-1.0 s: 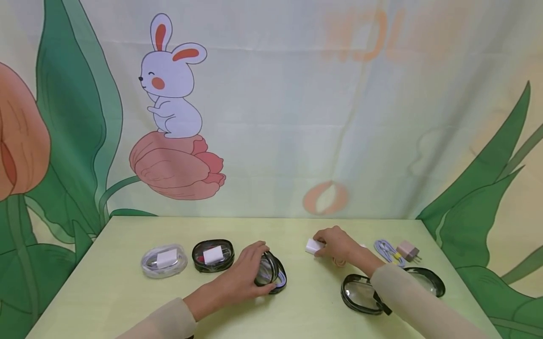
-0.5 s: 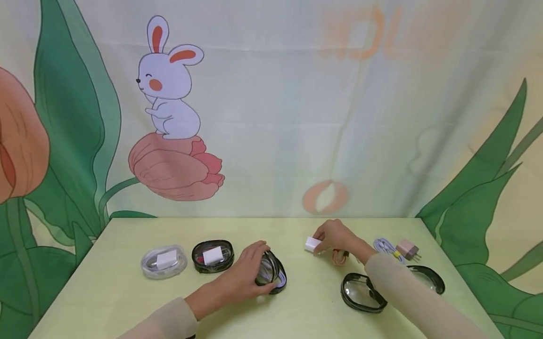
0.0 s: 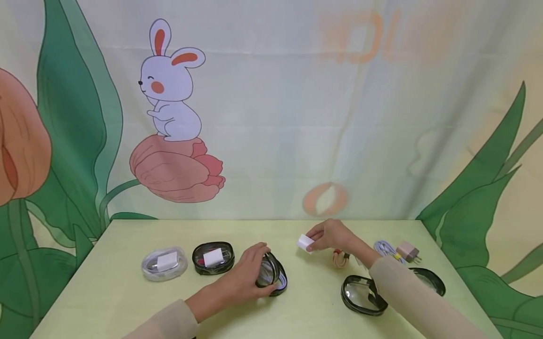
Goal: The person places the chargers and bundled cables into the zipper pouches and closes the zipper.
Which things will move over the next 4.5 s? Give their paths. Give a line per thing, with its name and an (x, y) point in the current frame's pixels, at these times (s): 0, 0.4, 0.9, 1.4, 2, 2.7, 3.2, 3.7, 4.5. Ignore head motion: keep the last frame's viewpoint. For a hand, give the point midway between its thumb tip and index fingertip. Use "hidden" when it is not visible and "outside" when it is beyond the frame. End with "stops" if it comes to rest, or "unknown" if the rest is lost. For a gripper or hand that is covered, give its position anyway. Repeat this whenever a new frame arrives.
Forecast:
white charger: (305, 243) (302, 252) (288, 261) (281, 265) (273, 269) (279, 260) (282, 255) stops
black-rimmed clear zipper pouch: (271, 275) (272, 273) (274, 269) (275, 268) (275, 269) (280, 266) (280, 261) (275, 258) (275, 259)
left hand: (267, 256) (267, 255) (269, 250) (269, 248) (275, 252) (275, 266) (274, 258) (267, 250) (269, 250)
right hand: (297, 236) (293, 244) (282, 251) (273, 256) (273, 248) (288, 241) (286, 239) stops

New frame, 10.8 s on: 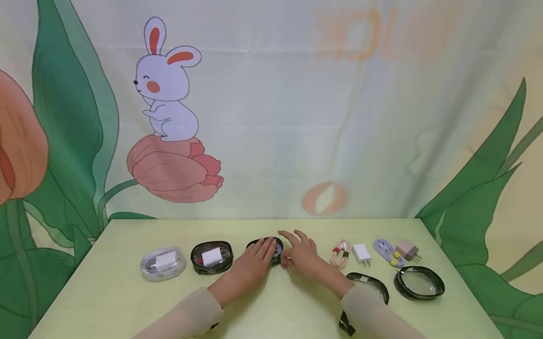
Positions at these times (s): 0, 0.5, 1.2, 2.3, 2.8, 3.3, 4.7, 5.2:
black-rimmed clear zipper pouch: (367, 289) (367, 289) (367, 289) (367, 289) (368, 294) (351, 290) (331, 279) (326, 280)
left hand: (266, 243) (264, 245) (274, 254) (334, 277) (345, 280) (334, 285) (329, 265) (326, 272)
right hand: (278, 253) (274, 255) (305, 243) (344, 241) (347, 241) (344, 241) (335, 241) (336, 244)

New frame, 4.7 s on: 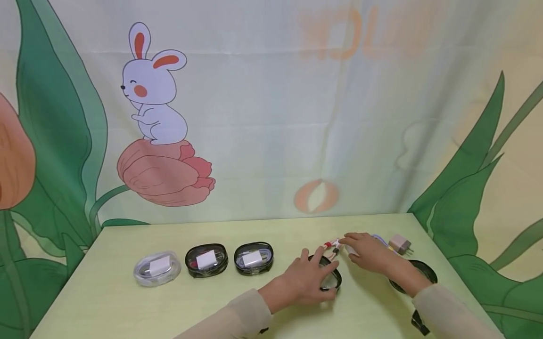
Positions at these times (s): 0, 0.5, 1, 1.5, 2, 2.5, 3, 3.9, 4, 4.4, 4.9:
black-rimmed clear zipper pouch: (324, 276) (319, 277) (317, 274) stops
bundled pink cable with red tie: (330, 250) (329, 250) (329, 249) (330, 249) (329, 249) (329, 247) (326, 242) (325, 247) (325, 250) (325, 258) (325, 263)
left hand: (323, 263) (321, 270) (317, 266) (309, 259) (309, 256) (311, 253) (313, 255) (312, 256) (312, 255) (311, 257) (306, 257)
right hand: (329, 239) (330, 241) (326, 242) (319, 238) (318, 239) (317, 238) (317, 234) (318, 241) (317, 243) (314, 253) (316, 259)

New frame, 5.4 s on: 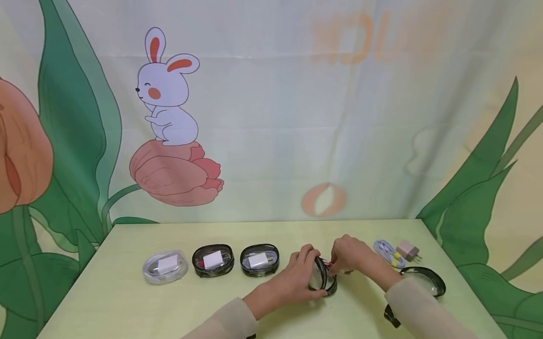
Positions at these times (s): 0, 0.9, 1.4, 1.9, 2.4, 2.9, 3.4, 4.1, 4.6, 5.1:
bundled pink cable with red tie: (327, 269) hidden hidden (315, 273) (316, 274) (315, 274) (317, 274) (316, 274) (316, 274) (313, 278)
white charger: (363, 257) (363, 257) (363, 257) (361, 254) (360, 252) (358, 252) (357, 252) (347, 256) (337, 257) (325, 264)
right hand: (321, 261) (316, 256) (309, 265) (321, 247) (344, 245) (342, 246) (342, 244) (332, 246) (323, 247) (308, 254)

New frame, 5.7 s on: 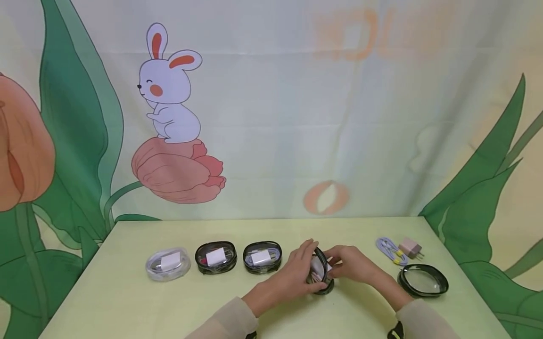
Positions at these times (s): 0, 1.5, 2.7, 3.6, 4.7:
right hand: (311, 255) (327, 249) (321, 250) (318, 254) (320, 256)

